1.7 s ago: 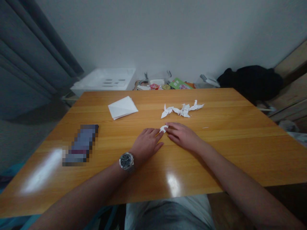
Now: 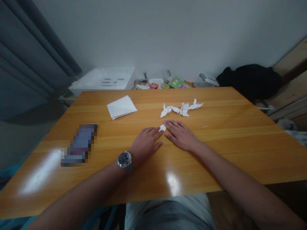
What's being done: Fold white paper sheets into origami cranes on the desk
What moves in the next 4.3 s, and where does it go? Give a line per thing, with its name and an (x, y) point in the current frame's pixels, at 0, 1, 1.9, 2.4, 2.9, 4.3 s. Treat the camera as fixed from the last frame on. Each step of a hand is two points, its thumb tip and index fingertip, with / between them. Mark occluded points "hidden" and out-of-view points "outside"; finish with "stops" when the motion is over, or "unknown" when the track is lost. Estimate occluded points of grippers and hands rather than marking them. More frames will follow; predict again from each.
left hand: (162, 143)/(164, 132) (164, 142)/(167, 133) (161, 134)/(161, 126) (161, 134)/(161, 124) (161, 134)/(159, 124) (161, 134)/(161, 132)
right hand: (167, 135)/(163, 123) (167, 132)/(163, 128) (164, 134)/(163, 129) (164, 134)/(162, 128) (164, 135)/(161, 128) (165, 135)/(166, 134)

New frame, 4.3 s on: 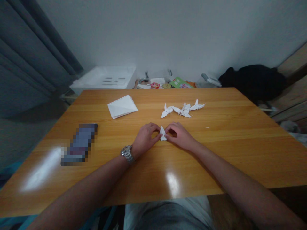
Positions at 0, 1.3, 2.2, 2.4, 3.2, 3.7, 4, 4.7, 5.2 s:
left hand: (162, 134)/(161, 132) (162, 135)/(161, 135) (161, 136)/(163, 136) (162, 138)/(164, 136) (162, 139)/(163, 139) (161, 140)/(164, 139) (160, 140)/(164, 139) (163, 141)/(166, 134) (163, 142)/(166, 136)
right hand: (166, 135)/(166, 134) (166, 136)/(165, 136) (166, 139)/(163, 137) (166, 139)/(162, 138) (166, 139)/(162, 138) (166, 139)/(162, 139) (167, 139)/(162, 139) (169, 135)/(164, 134) (169, 137)/(163, 132)

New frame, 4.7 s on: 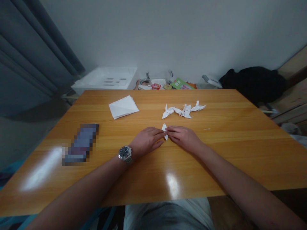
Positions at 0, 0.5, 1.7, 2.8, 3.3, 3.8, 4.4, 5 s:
left hand: (164, 142)/(167, 135) (164, 142)/(167, 136) (162, 143)/(166, 137) (164, 144)/(165, 134) (163, 145)/(165, 134) (164, 142)/(163, 133) (159, 137)/(161, 132) (160, 138)/(161, 134)
right hand: (170, 136)/(165, 135) (170, 137)/(164, 133) (170, 141)/(164, 133) (170, 142)/(163, 134) (170, 143)/(164, 134) (170, 141)/(164, 134) (168, 136)/(164, 133) (168, 137)/(166, 137)

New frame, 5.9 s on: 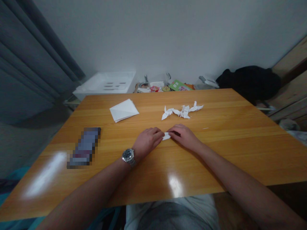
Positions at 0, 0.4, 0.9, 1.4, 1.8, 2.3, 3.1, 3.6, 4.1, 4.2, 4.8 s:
right hand: (170, 134)/(168, 134) (169, 134)/(167, 131) (166, 138)/(165, 134) (166, 138)/(164, 132) (166, 138)/(165, 132) (166, 139)/(165, 131) (166, 138)/(167, 137) (165, 138)/(167, 138) (166, 137)/(166, 137) (166, 140)/(165, 137) (167, 141)/(164, 140)

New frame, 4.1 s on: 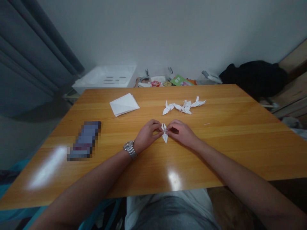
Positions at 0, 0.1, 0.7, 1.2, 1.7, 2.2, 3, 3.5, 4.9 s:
left hand: (163, 133)/(163, 133) (163, 133)/(163, 133) (164, 136)/(165, 134) (164, 135)/(165, 135) (164, 138)/(166, 135) (166, 141)/(168, 136) (166, 140)/(165, 133) (166, 141)/(167, 133) (163, 128)/(162, 129)
right hand: (167, 132)/(167, 132) (167, 135)/(166, 132) (168, 136)/(164, 135) (169, 136)/(164, 134) (171, 135)/(166, 136) (172, 137)/(165, 138) (172, 135)/(164, 131) (173, 134)/(163, 129) (166, 134)/(165, 129)

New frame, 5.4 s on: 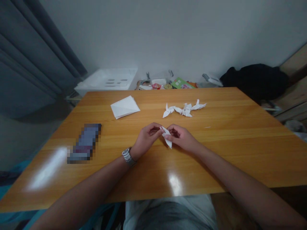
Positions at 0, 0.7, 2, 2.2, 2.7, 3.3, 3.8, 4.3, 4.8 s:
left hand: (164, 131)/(163, 131) (160, 128)/(160, 125) (162, 131)/(160, 128) (162, 132)/(160, 129) (163, 135)/(162, 133) (164, 135)/(164, 134) (163, 133)/(163, 135) (165, 133)/(163, 131) (167, 134)/(163, 132)
right hand: (166, 137)/(166, 134) (168, 136)/(166, 128) (166, 136)/(166, 133) (166, 136)/(166, 132) (166, 136)/(166, 135) (166, 136)/(166, 136) (166, 134)/(166, 135) (167, 132)/(167, 132) (167, 133)/(167, 132)

